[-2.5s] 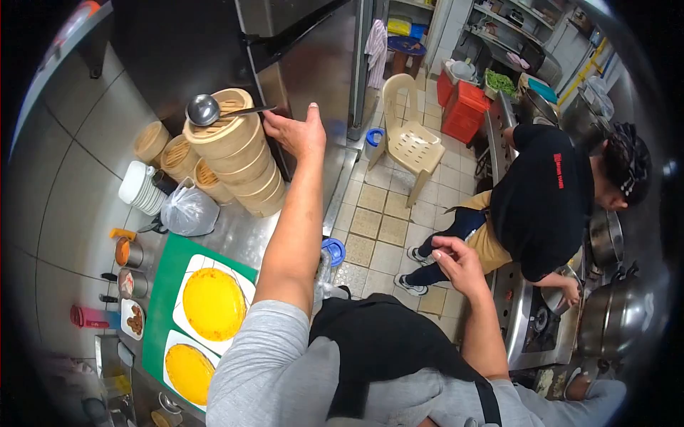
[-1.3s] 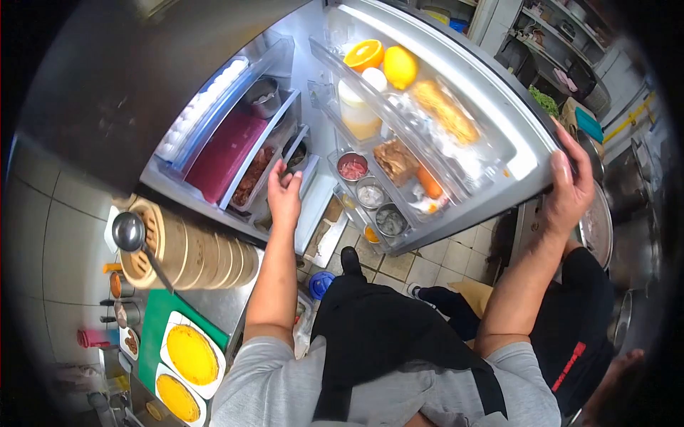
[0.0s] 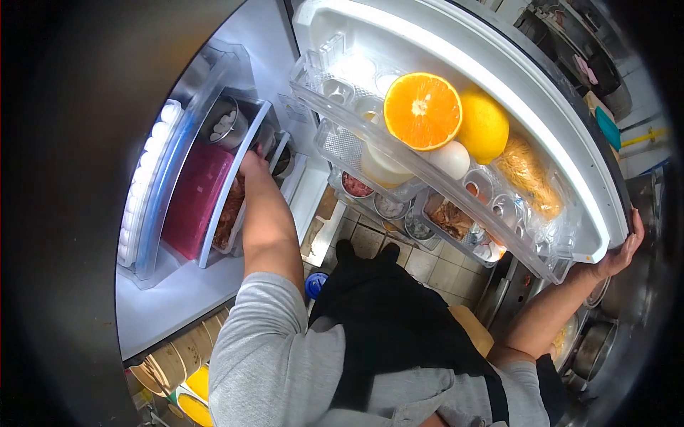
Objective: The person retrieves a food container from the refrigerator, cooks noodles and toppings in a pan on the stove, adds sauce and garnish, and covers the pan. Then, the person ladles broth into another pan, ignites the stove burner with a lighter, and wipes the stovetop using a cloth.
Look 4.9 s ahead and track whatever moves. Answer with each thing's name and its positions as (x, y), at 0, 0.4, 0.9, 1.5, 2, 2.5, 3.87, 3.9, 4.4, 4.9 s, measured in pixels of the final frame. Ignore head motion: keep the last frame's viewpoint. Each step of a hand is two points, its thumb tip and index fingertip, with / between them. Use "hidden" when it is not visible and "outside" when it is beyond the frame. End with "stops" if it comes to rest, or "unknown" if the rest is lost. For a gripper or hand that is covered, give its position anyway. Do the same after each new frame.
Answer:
refrigerator door: (454, 155) (455, 149) (462, 151) (460, 150) (459, 152) (469, 152) (373, 381) (363, 392) outside hidden
clear plastic food container: hidden (256, 146) (256, 146) (265, 139) (271, 152) (288, 170) (298, 371) (297, 375) (288, 422) outside
small metal bowl of meat: hidden (237, 187) (226, 216) (226, 216) (226, 216) (226, 216) hidden hidden hidden hidden
left hand: (241, 147)/(241, 144) (226, 204)/(227, 200) (279, 179)/(276, 178) (257, 155)/(267, 152) (278, 173)/(281, 173) (300, 209)/(307, 198) (309, 378)/(308, 367) (308, 381)/(307, 370) (314, 421)/(312, 411) outside

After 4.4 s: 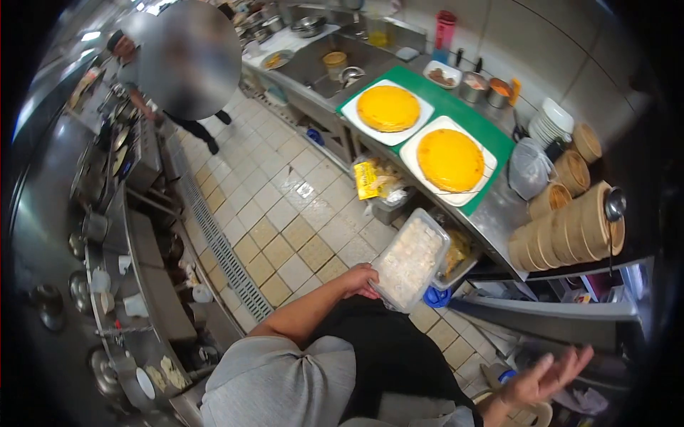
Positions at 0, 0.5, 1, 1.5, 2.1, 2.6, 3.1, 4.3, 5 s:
clear plastic food container: (410, 259) (297, 224) (213, 227) (164, 244) (125, 217) (122, 209) (118, 204) (119, 213) (119, 213)
glass pan lid with black knob: hidden (118, 161) (118, 161) (118, 161) (118, 161) (118, 161) (118, 161) (112, 155) (84, 158)
left hand: (378, 279)/(379, 275) (281, 257)/(289, 254) (213, 253)/(219, 249) (164, 255)/(169, 252) (121, 218)/(127, 217) (119, 204)/(124, 203) (111, 198)/(105, 205) (110, 153)/(107, 155) (81, 156)/(77, 157)
right hand: (556, 359)/(576, 348) (311, 245)/(311, 236) (222, 208)/(225, 203) (205, 193)/(210, 192) (271, 183)/(275, 182) (179, 145)/(183, 145) (206, 144)/(209, 144) (207, 107)/(208, 108) (169, 104)/(171, 105)

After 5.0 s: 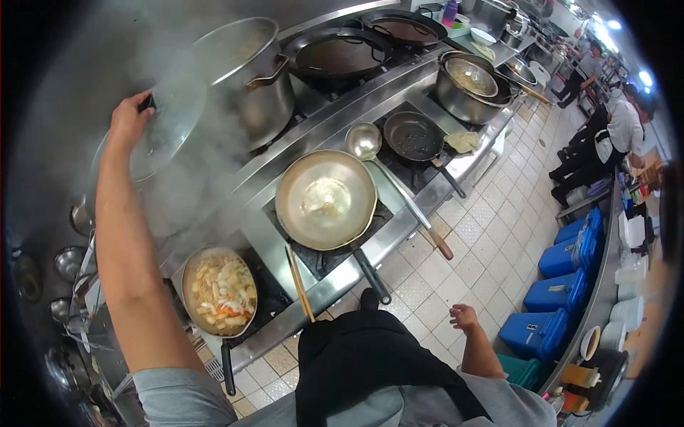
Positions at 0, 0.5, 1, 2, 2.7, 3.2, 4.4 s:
glass pan lid with black knob: (160, 120) (164, 105) (153, 122) (121, 179) stops
frying pan of noodles and toppings: (220, 291) (220, 291) (220, 291) (222, 288) (217, 294) (213, 301) (200, 316)
long metal ladle with wooden handle: (392, 179) (392, 179) (390, 178) (253, 275) (259, 266) (251, 269) (242, 263)
left hand: (150, 108)/(147, 90) (153, 88)/(144, 77) (142, 301)/(121, 295) (230, 380)/(236, 377) (228, 378)/(234, 374) (222, 383)/(231, 377) (225, 390)/(231, 386)
right hand: (450, 311)/(452, 308) (466, 283)/(463, 286) (420, 243)/(417, 239) (292, 346)/(281, 318) (306, 337)/(291, 311) (302, 338)/(284, 312) (310, 363)/(296, 335)

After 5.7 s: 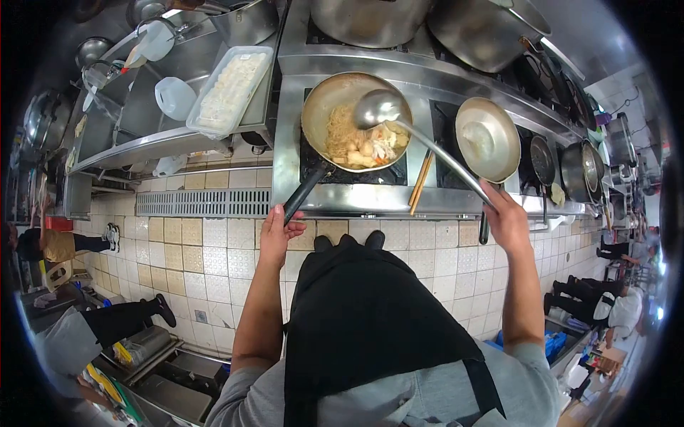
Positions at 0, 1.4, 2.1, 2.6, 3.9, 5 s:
long metal ladle with wooden handle: (427, 144) (512, 169) hidden hidden (514, 182) (514, 182)
left hand: (276, 205)/(293, 207) (301, 288)/(298, 290) (270, 314)/(271, 312) (249, 342)/(251, 338) (219, 244)/(220, 239) (255, 228)/(256, 228)
right hand: (491, 208)/(485, 180) (506, 206)/(507, 204) outside (179, 426)/(136, 407) (163, 353)/(144, 321) (359, 407)/(366, 408)

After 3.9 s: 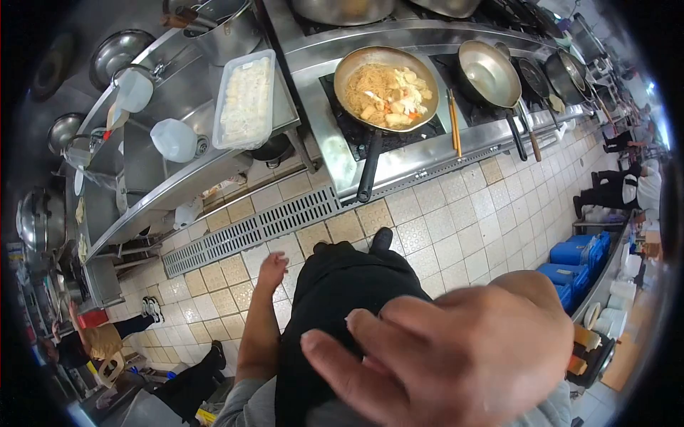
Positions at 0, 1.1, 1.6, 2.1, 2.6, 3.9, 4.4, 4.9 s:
squeeze bottle of dark sauce: hidden hidden (530, 420) hidden hidden (484, 309) (509, 195) (510, 123)
left hand: (286, 259)/(284, 256) (316, 230)/(316, 229) (357, 276)/(355, 276) (386, 295)/(382, 293) (379, 315)/(372, 309) (454, 339)/(471, 299) (398, 268)/(389, 236) (310, 324)/(303, 315)
right hand: (390, 363)/(354, 337) (474, 360)/(479, 359) (517, 423)/(516, 425) (528, 416)/(525, 418) (530, 414)/(527, 418) (505, 349)/(537, 309) (496, 215)/(519, 174) (519, 147)/(524, 117)

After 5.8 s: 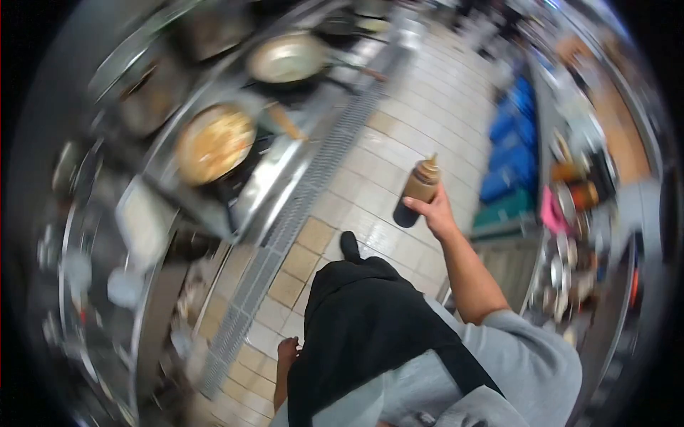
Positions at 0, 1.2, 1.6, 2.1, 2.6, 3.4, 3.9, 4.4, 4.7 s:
squeeze bottle of dark sauce: (417, 193) (602, 273) (601, 274) (587, 278) stops
shallow steel bowl: (632, 347) (632, 347) (632, 347) (632, 347) (632, 348) hidden hidden (622, 373) (634, 343)
left hand: (297, 337)/(297, 339) (399, 257)/(393, 255) (400, 244)/(395, 245) (391, 244)/(386, 246) (402, 240)/(397, 242) (414, 241)/(409, 242) (402, 250)/(398, 252) (408, 244)/(405, 244) (423, 240)/(419, 241)
right hand: (409, 200)/(422, 175) (600, 269)/(611, 274) (599, 271)/(608, 274) (588, 282)/(593, 283) unknown

